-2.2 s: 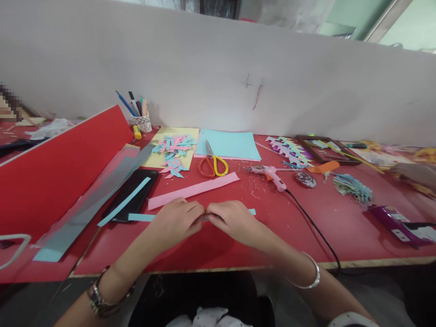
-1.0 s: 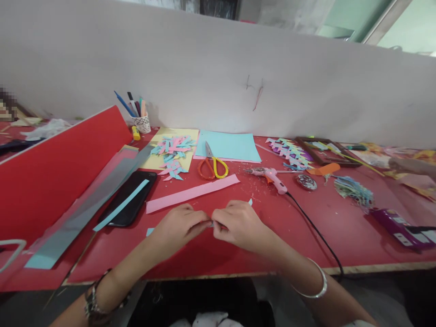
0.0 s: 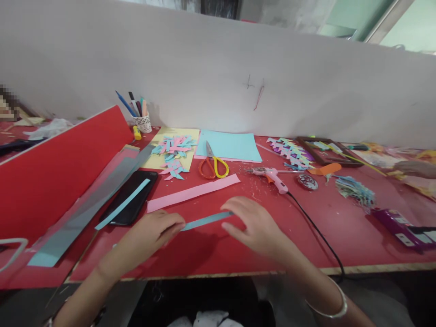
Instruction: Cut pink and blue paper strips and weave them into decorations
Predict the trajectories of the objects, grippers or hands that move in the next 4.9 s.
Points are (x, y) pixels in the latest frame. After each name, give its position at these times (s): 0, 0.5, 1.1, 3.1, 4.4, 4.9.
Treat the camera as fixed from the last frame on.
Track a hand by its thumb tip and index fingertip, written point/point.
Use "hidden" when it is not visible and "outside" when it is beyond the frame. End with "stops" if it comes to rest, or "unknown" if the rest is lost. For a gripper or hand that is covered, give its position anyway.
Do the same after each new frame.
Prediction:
light blue paper strip: (194, 224) (205, 229) (202, 224) (195, 221) (200, 233) (214, 197)
left hand: (180, 222)/(177, 236) (197, 223)/(195, 235) unknown
right hand: (229, 218)/(226, 213) (209, 225)/(212, 230) (250, 212)/(257, 223) (254, 212)/(247, 208) (215, 231)/(221, 240) (256, 208)/(265, 220)

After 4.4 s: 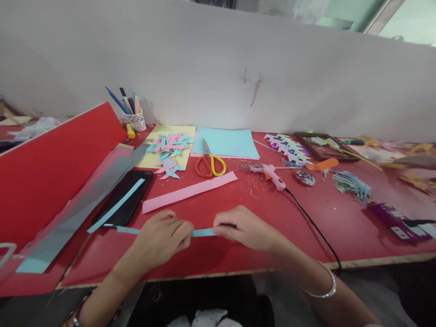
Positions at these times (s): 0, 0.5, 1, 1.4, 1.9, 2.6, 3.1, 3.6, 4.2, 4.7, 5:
light blue paper strip: (196, 233) (211, 195) (177, 209) (190, 208) (229, 246) (233, 248) (222, 255) (217, 254) (199, 255) (205, 250) (204, 248)
left hand: (186, 225)/(184, 240) (134, 215)/(133, 224) (165, 187)/(176, 190) (164, 165)/(172, 165) (215, 184)/(216, 194) (214, 196)/(215, 206) (217, 197)/(217, 200) (211, 184)/(210, 193) (208, 182)/(201, 194) (212, 182)/(211, 199) (211, 179)/(209, 204)
right hand: (212, 231)/(219, 240) (253, 206)/(262, 218) (221, 226)/(227, 237) (231, 247)/(241, 254) (204, 183)/(214, 184) (209, 184)/(212, 186) (213, 186)/(216, 190) (211, 187)/(214, 193) (207, 186)/(213, 197) (211, 181)/(215, 193) (205, 185)/(211, 196)

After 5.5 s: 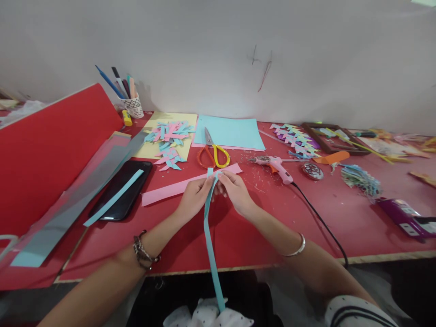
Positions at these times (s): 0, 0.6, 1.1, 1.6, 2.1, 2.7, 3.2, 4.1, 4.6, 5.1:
light blue paper strip: (209, 243) (208, 240) (208, 238) (209, 235) (208, 229) (206, 225) (209, 220) (209, 211) (209, 207) (209, 203)
left hand: (216, 175)/(217, 195) (218, 172)/(216, 194) (215, 171)/(214, 194) (212, 170)/(213, 192) (214, 173)/(214, 196) (215, 175)/(213, 195) (217, 177)/(216, 196) (210, 171)/(210, 190) (213, 174)/(212, 191) (215, 176)/(214, 192)

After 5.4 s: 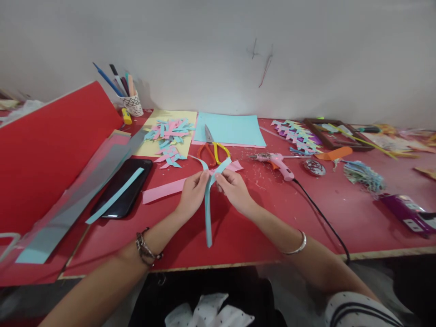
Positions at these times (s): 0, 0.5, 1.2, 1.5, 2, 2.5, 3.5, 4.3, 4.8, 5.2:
light blue paper strip: (208, 193) (207, 188) (209, 185) (214, 174) (217, 170) (213, 174) (215, 165) (218, 165) (224, 170) (219, 173)
left hand: (210, 171)/(207, 188) (209, 170)/(206, 186) (211, 168)/(210, 187) (216, 171)/(214, 191) (217, 171)/(215, 191) (209, 166)/(209, 188) (217, 172)/(214, 195) (213, 169)/(213, 194) (205, 165)/(209, 180) (205, 187)/(201, 207)
right hand: (214, 173)/(218, 184) (212, 174)/(218, 186) (214, 172)/(217, 183) (215, 170)/(220, 183) (218, 168)/(225, 182) (215, 173)/(218, 185) (212, 173)/(218, 185) (210, 177)/(216, 189) (214, 181)/(215, 187) (202, 197)/(204, 202)

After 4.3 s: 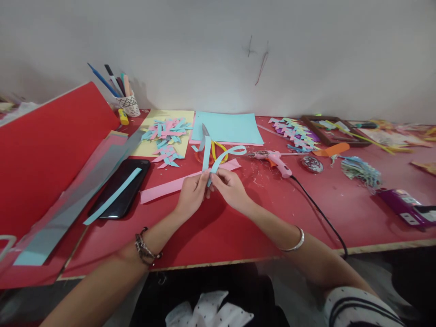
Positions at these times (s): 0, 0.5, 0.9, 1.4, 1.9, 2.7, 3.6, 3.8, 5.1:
light blue paper strip: (215, 163) (221, 168) (215, 171) (213, 197) (204, 196) hidden (175, 169) stops
pink paper strip: (183, 183) (183, 183) (183, 183) (183, 183) (183, 183) (190, 180) (213, 215) (214, 207) (212, 194)
left hand: (211, 168)/(210, 192) (202, 164)/(207, 179) (203, 185)/(199, 205) (202, 215)/(193, 237) (213, 199)/(212, 214) unknown
right hand: (208, 175)/(214, 187) (211, 179)/(213, 185) (199, 195)/(202, 200) (212, 170)/(217, 182) (204, 183)/(209, 181) (211, 180)/(207, 180) (222, 184)/(215, 190) (221, 181)/(216, 173) (230, 192)/(220, 194)

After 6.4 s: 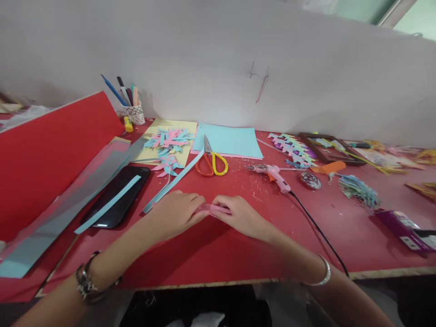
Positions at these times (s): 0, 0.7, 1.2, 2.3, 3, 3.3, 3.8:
pink paper strip: (210, 210) (209, 217) (209, 214) (245, 221) (246, 246) (245, 247) (239, 262)
left hand: (200, 209)/(195, 211) (198, 210)/(183, 223) (175, 212)/(158, 226) (167, 208)/(171, 214) (178, 212)/(193, 206) (179, 214)/(193, 206) (203, 203)/(205, 194)
right hand: (212, 212)/(212, 214) (229, 217)/(231, 220) (262, 206)/(261, 211) (257, 217)/(268, 225) (207, 209)/(212, 213) (195, 198)/(199, 201) (218, 188)/(221, 193)

